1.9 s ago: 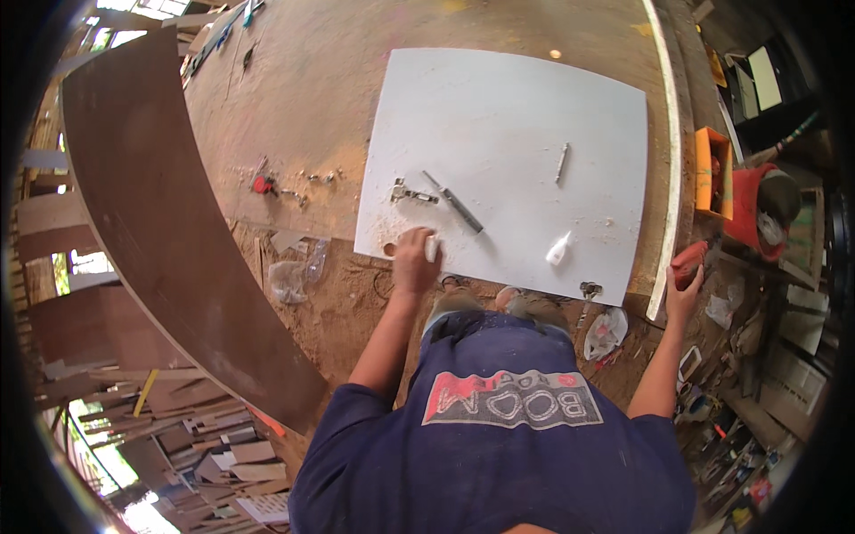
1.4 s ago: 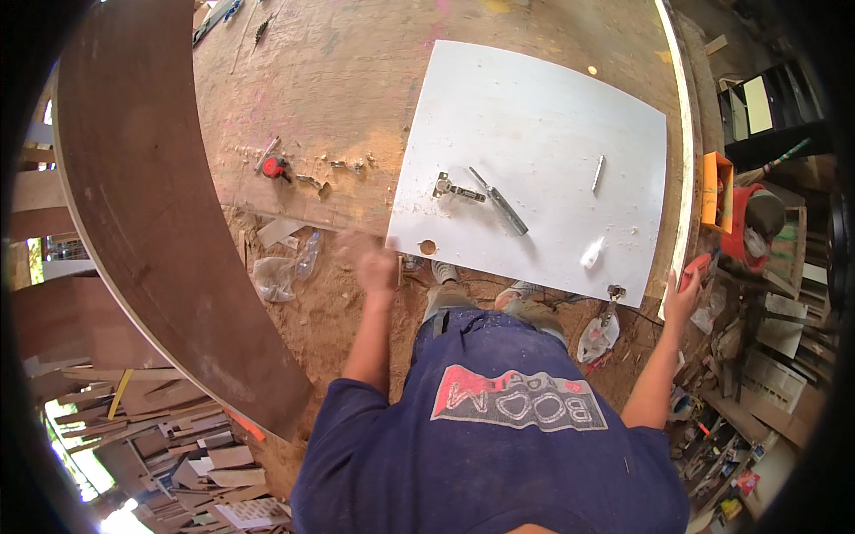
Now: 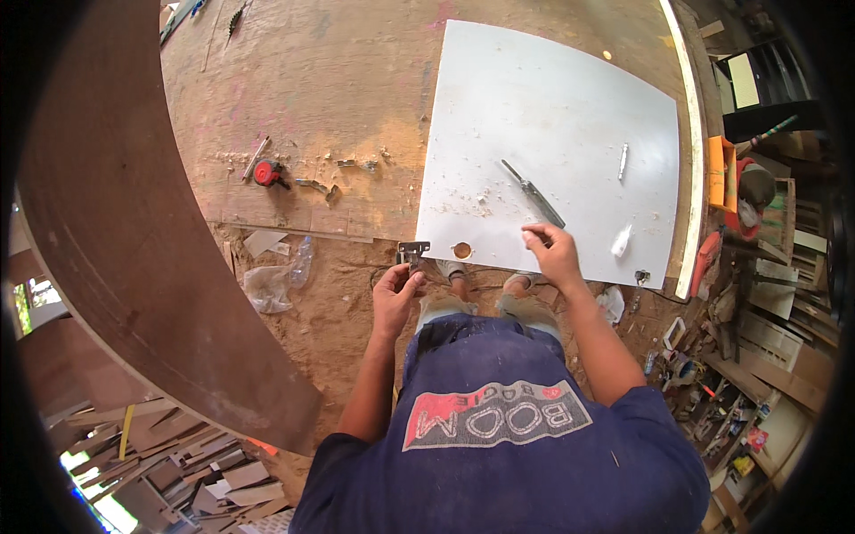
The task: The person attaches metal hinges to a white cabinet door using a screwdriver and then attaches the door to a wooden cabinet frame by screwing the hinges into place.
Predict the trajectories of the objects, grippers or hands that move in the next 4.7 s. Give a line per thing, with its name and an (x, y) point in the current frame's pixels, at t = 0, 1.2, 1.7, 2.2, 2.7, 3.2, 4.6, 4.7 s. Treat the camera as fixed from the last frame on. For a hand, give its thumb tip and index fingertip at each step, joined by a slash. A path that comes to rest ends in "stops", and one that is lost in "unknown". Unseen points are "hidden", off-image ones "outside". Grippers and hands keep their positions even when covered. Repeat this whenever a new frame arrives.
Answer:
metal cabinet hinge: (413, 255) (460, 251) (460, 251) (462, 251) (462, 250) (462, 248) (456, 249) (454, 247)
left hand: (420, 275)/(418, 267) (460, 261)/(460, 272) (460, 258)/(462, 268) (465, 259)/(466, 269) (465, 256)/(466, 271) (462, 250)/(464, 263) (454, 248)/(455, 257) (449, 246)/(451, 254)
right hand: (523, 239)/(520, 234) (475, 243)/(476, 239) (478, 242)/(479, 236) (480, 245)/(481, 240) (480, 244)/(482, 240) (479, 244)/(481, 240) (625, 251)/(626, 251) (626, 248)/(626, 248)

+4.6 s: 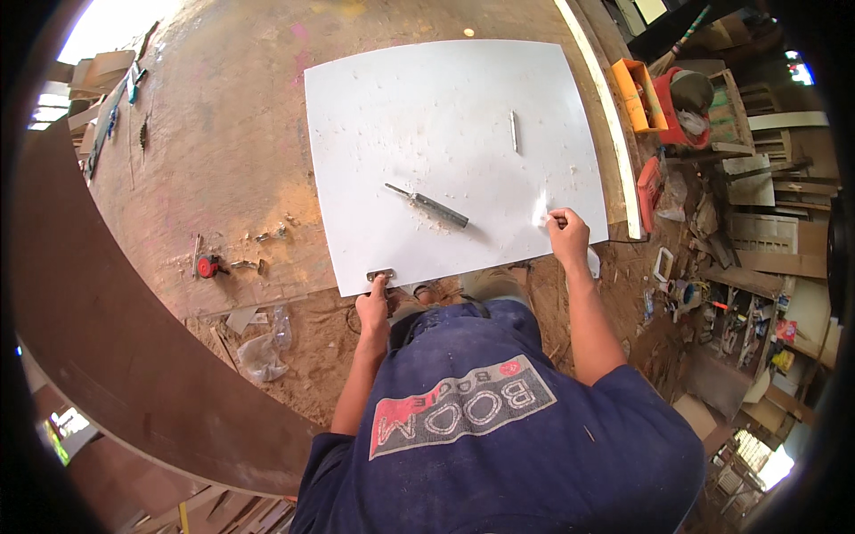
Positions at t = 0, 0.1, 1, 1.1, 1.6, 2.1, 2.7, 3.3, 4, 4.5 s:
right hand: (551, 217)/(553, 216) (552, 213)/(554, 213) (472, 177)/(472, 172) (448, 195)/(447, 191) (316, 228)/(316, 225) (310, 219)/(311, 213) (404, 263)/(402, 259) (408, 269)/(406, 265) stops

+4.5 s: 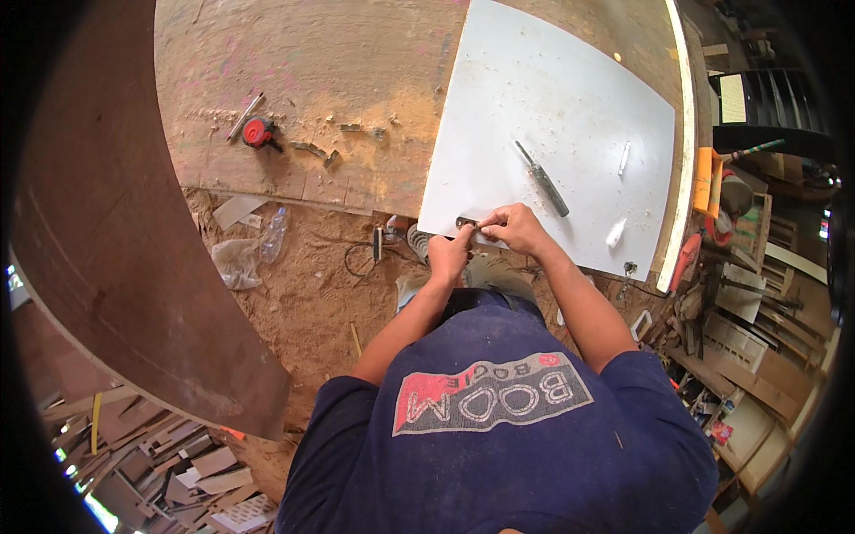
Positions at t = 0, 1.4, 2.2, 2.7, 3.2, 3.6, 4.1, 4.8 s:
metal cabinet hinge: (466, 226) (431, 198) (424, 159) stops
small white glue bottle: (615, 235) (615, 235) (606, 230) (607, 227) (514, 237) (505, 235) (501, 229) (501, 227)
left hand: (471, 226)/(469, 240) (433, 202)/(421, 205) (461, 231)/(451, 230) (464, 223)/(452, 229) (457, 253)/(454, 253) (443, 262)/(442, 264) (436, 273)/(435, 274) (440, 271)/(438, 272)
right hand: (487, 231)/(484, 226) (532, 206)/(534, 201) (604, 225)/(614, 223) (602, 228)/(609, 223) (511, 243)/(510, 228) (501, 239)/(502, 227) (495, 233)/(499, 223) (491, 231)/(496, 223)

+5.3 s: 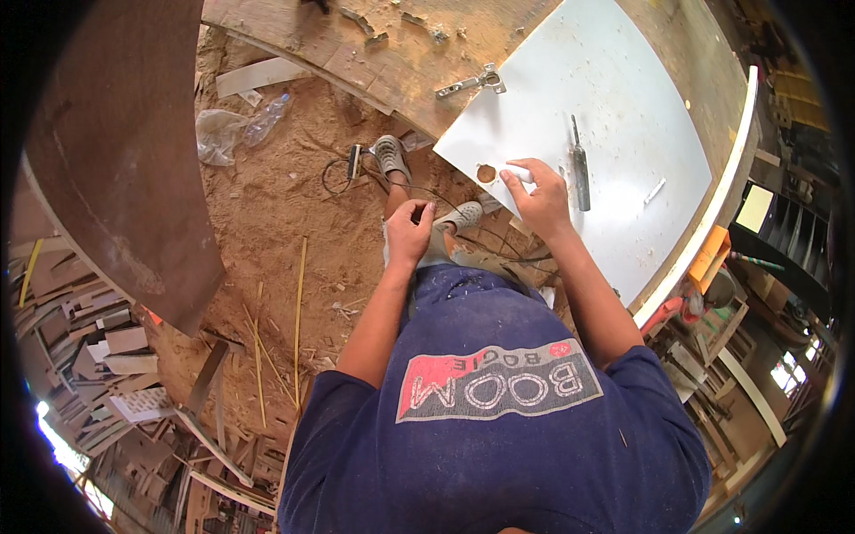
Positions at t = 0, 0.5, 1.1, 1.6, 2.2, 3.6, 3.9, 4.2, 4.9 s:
metal cabinet hinge: (476, 83) (476, 83) (476, 83) (476, 83) (477, 79) (472, 175) (476, 175) stops
small white glue bottle: (518, 174) (505, 170) (500, 171) (538, 183) (612, 224) (623, 217) stops
left hand: (430, 204)/(427, 205) (428, 202)/(424, 204) (425, 204)/(421, 206) (424, 205)/(422, 205) (465, 93)/(458, 76) (466, 191)/(454, 194) (470, 191)/(455, 191) (470, 175)/(460, 184) (478, 169)/(473, 180)
right hand: (507, 174)/(512, 165) (496, 173)/(502, 163) (493, 172)/(499, 166) (523, 179)/(529, 169) (604, 219)/(610, 218) (550, 190)/(553, 188) (497, 176)/(504, 174) (496, 175)/(504, 174) (556, 173)/(559, 173)

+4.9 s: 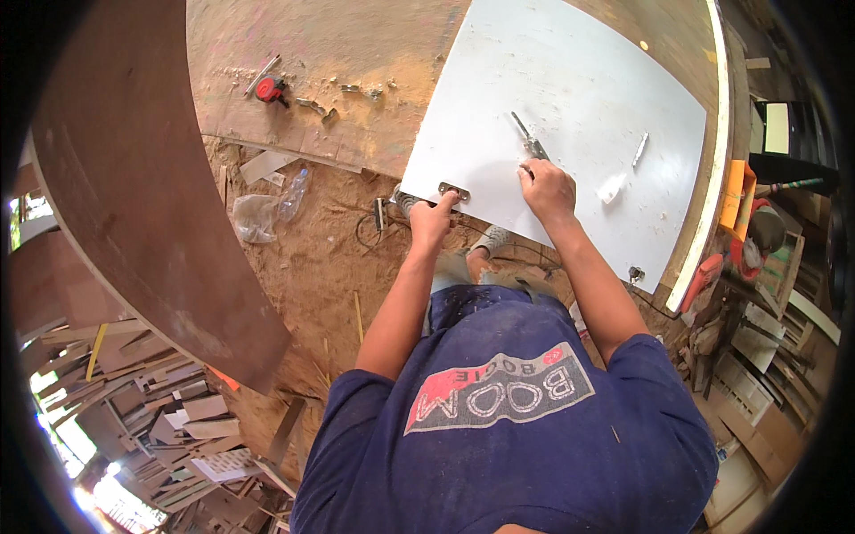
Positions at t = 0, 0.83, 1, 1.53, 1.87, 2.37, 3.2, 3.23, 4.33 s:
right hand: (524, 171)/(528, 171) (480, 197)/(476, 194) unknown

